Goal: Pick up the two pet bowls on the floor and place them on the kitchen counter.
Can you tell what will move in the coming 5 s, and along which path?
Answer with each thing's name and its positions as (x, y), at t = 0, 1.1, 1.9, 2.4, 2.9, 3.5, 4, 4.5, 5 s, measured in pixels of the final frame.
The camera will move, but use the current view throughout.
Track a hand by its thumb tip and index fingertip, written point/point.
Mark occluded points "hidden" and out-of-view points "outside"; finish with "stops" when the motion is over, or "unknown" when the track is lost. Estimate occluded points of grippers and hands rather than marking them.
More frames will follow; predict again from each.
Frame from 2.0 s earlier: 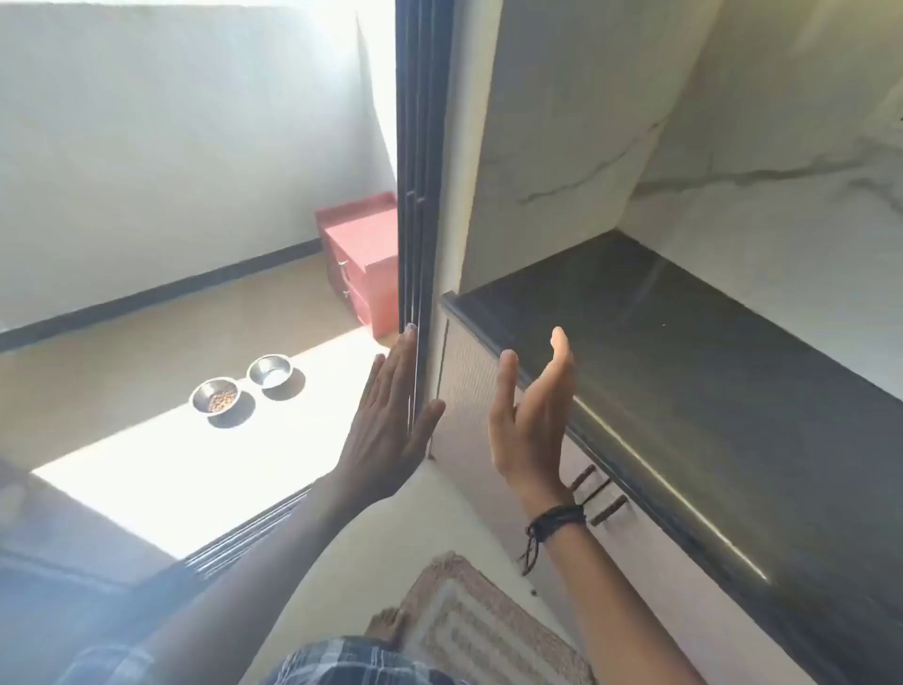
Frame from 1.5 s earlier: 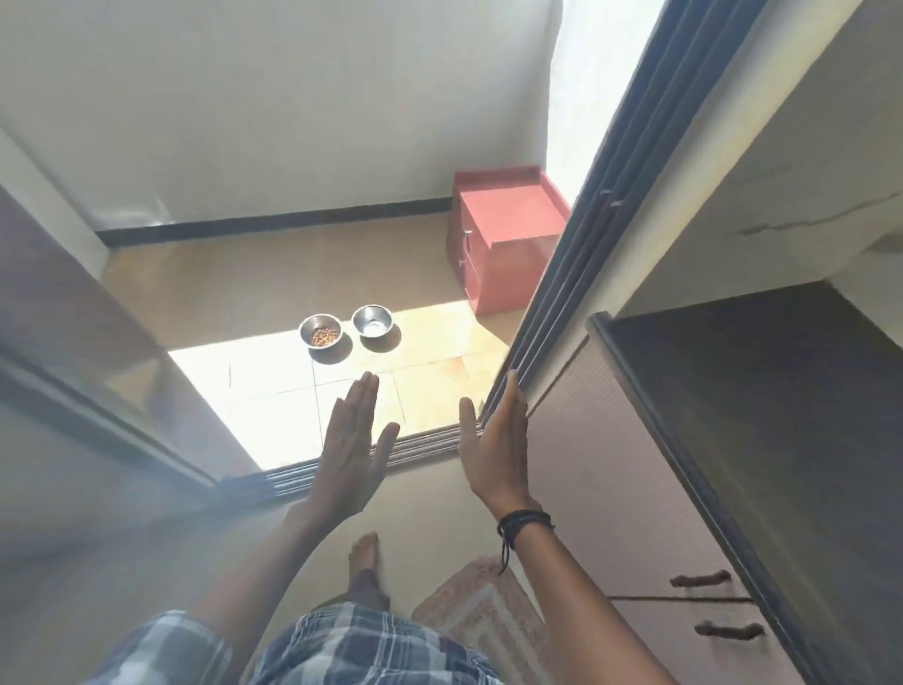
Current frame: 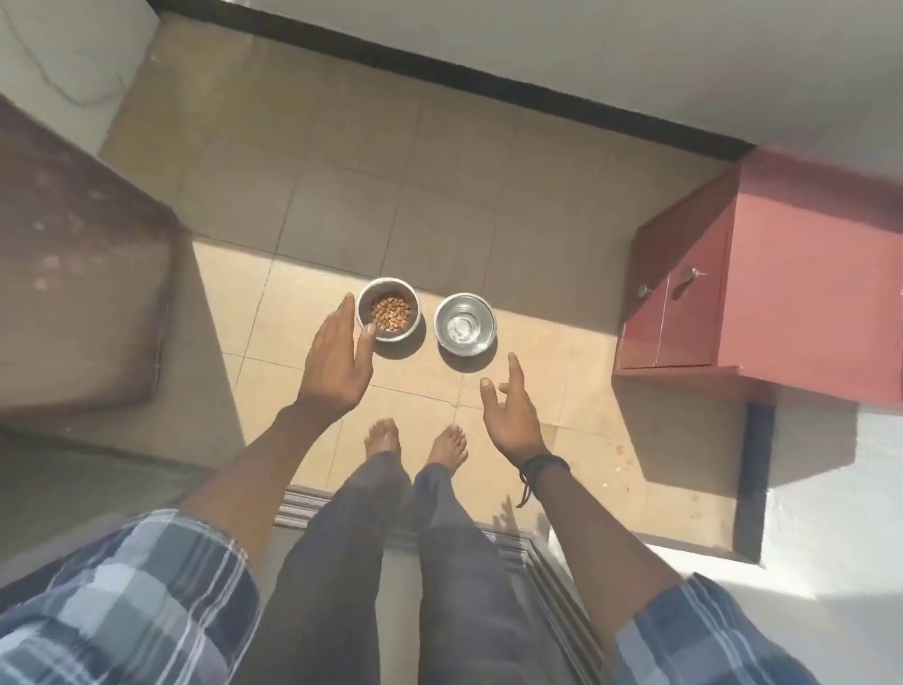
steel bowl with kibble: (388, 309) (391, 308) (416, 308) (400, 315) (350, 630) outside hidden hidden hidden
steel water bowl: (466, 323) (466, 322) (511, 317) (589, 369) outside outside hidden hidden hidden
left hand: (367, 326)/(345, 297) (391, 338)/(390, 338) (397, 345)/(389, 323) (366, 364)/(343, 319) outside/(274, 599) outside outside unknown
right hand: (486, 381)/(512, 355) (467, 350)/(475, 345) (517, 364)/(522, 351) (587, 452)/(598, 433) outside outside outside unknown

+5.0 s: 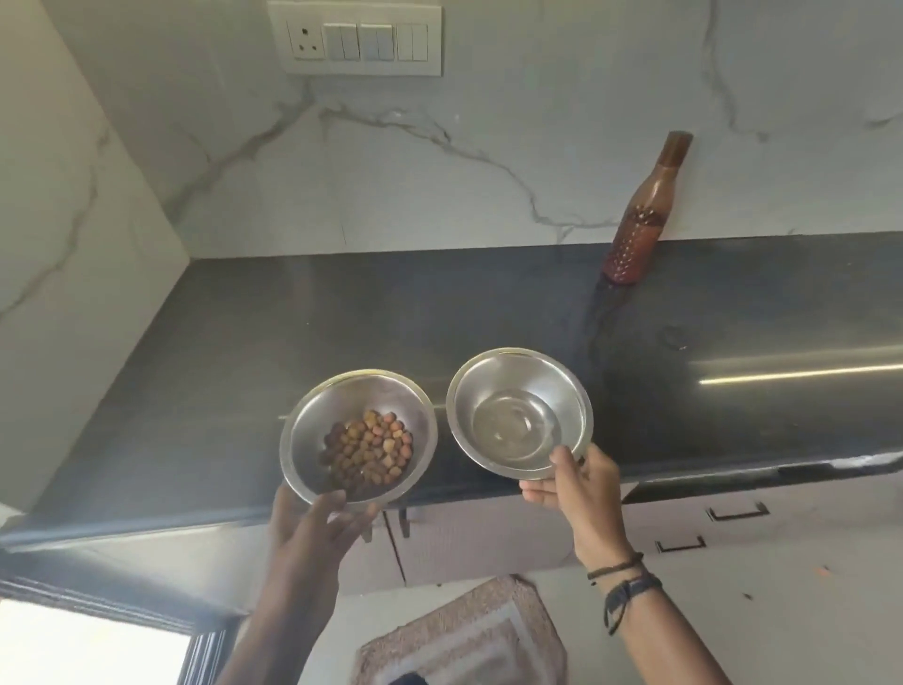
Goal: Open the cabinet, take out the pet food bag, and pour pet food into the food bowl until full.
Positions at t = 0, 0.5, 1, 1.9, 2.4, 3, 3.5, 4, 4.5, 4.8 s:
steel bowl with kibble: (360, 439) (408, 330) (412, 317) (422, 318) (423, 301) stops
steel water bowl: (519, 412) (521, 328) (518, 319) (521, 317) (522, 299) stops
left hand: (344, 497)/(334, 464) (398, 368)/(386, 349) (404, 352)/(384, 336) (416, 351)/(392, 345) (410, 327)/(364, 346) outside outside outside outside outside
right hand: (556, 449)/(548, 443) (547, 346)/(543, 347) (539, 337)/(535, 336) (543, 335)/(541, 339) (547, 293)/(583, 290) (507, 65)/outside outside outside outside unknown

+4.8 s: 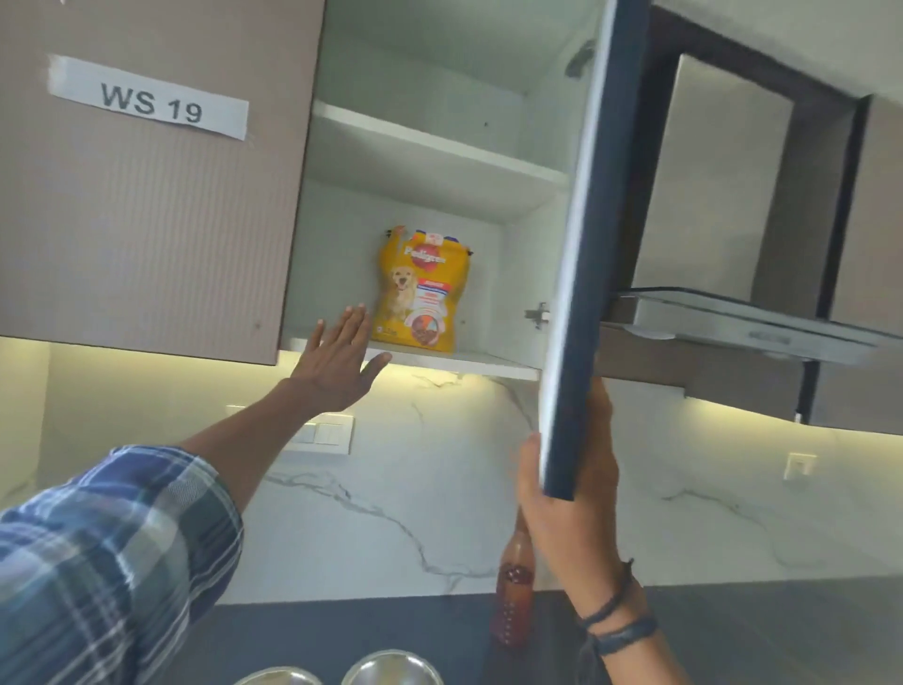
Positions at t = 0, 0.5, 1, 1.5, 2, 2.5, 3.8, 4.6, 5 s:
cabinet door with instruction sheet: (593, 240) (758, 240) (703, 262) stops
yellow Pedigree pet food bag: (420, 290) (420, 290) (420, 290) (420, 290) (420, 290) (423, 292) (426, 295) (467, 396) (425, 591)
left hand: (385, 353)/(366, 313) (490, 364)/(471, 323) (448, 351)/(427, 313) (390, 301)/(361, 280) (386, 302)/(360, 289) (383, 296)/(355, 289) (371, 283)/(378, 298) (388, 354)/(429, 359) (372, 567)/(386, 565)
right hand: (515, 415)/(588, 356) (747, 463)/(795, 443) (600, 436)/(619, 470) (439, 333)/(484, 314) (422, 304)/(469, 303) (413, 303)/(449, 305) (420, 273)/(437, 249) (496, 336)/(495, 341) (446, 522)/(445, 519)

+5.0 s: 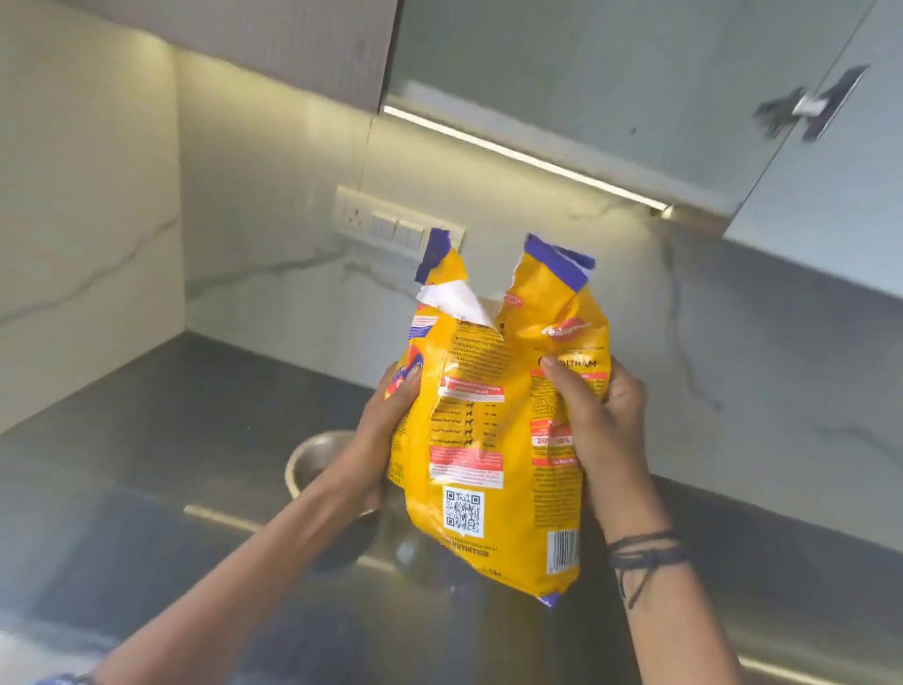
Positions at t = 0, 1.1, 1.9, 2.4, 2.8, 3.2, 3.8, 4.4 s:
yellow Pedigree pet food bag: (498, 424) (376, 491) (386, 534) (399, 522) (403, 509) (407, 500) (416, 495) (411, 494)
left hand: (442, 377)/(460, 385) (327, 438)/(370, 454) (326, 510)/(371, 505) (342, 504)/(387, 505) (353, 503)/(396, 508) (351, 491)/(402, 490) (365, 497)/(406, 494) (342, 489)/(393, 474)
right hand: (544, 357)/(545, 354) (373, 442)/(393, 409) (354, 476)/(375, 450) (357, 470)/(373, 445) (355, 460)/(363, 440) (354, 457)/(357, 440) (361, 454)/(367, 440) (369, 459)/(376, 443)

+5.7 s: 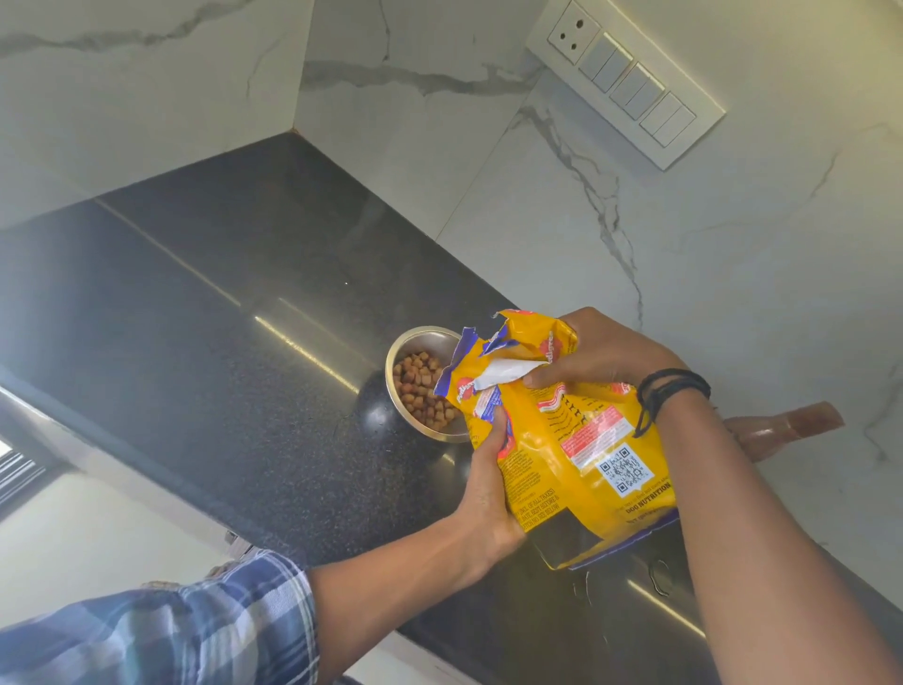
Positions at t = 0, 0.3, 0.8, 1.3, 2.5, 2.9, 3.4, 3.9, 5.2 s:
yellow Pedigree pet food bag: (567, 441) (563, 443) (565, 438) (557, 444) (561, 439) (565, 435) (556, 446) (544, 455) (547, 466)
left hand: (511, 412)/(555, 430) (509, 418)/(554, 435) (502, 406)/(546, 419) (510, 424)/(549, 437) (512, 415)/(549, 423) (474, 397)/(539, 415) (483, 418)/(530, 429) (481, 410)/(548, 416) (497, 427)/(547, 442)
right hand: (523, 380)/(530, 355) (504, 379)/(511, 359) (521, 385)/(513, 352) (498, 388)/(512, 369) (510, 387)/(512, 358) (526, 380)/(523, 351) (512, 388)/(512, 367) (485, 392)/(493, 378) (504, 395)/(510, 375)

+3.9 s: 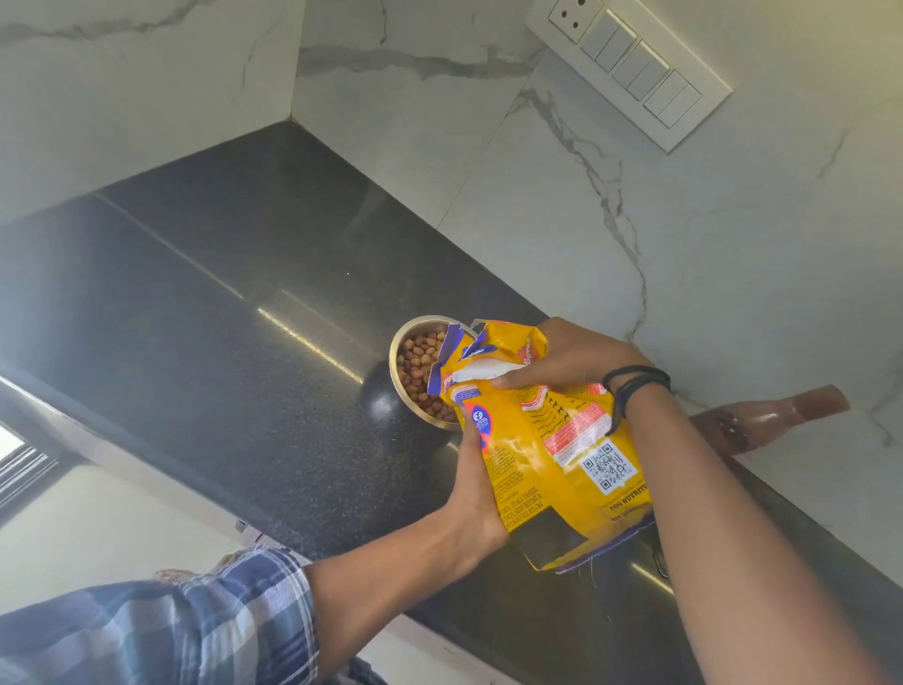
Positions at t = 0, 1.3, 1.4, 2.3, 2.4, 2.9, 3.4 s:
yellow Pedigree pet food bag: (547, 442) (551, 452) (552, 449) (551, 446) (552, 451) (564, 482) (536, 496)
left hand: (484, 399)/(552, 404) (500, 415)/(551, 429) (498, 410)/(548, 424) (491, 407)/(538, 421) (494, 410)/(540, 425) (521, 413)/(546, 432) (516, 457)/(521, 446)
right hand: (488, 380)/(496, 366) (507, 383)/(513, 363) (507, 377)/(513, 358) (517, 380)/(520, 358) (521, 384)/(524, 359) (581, 433)/(587, 410) (552, 509)/(574, 482)

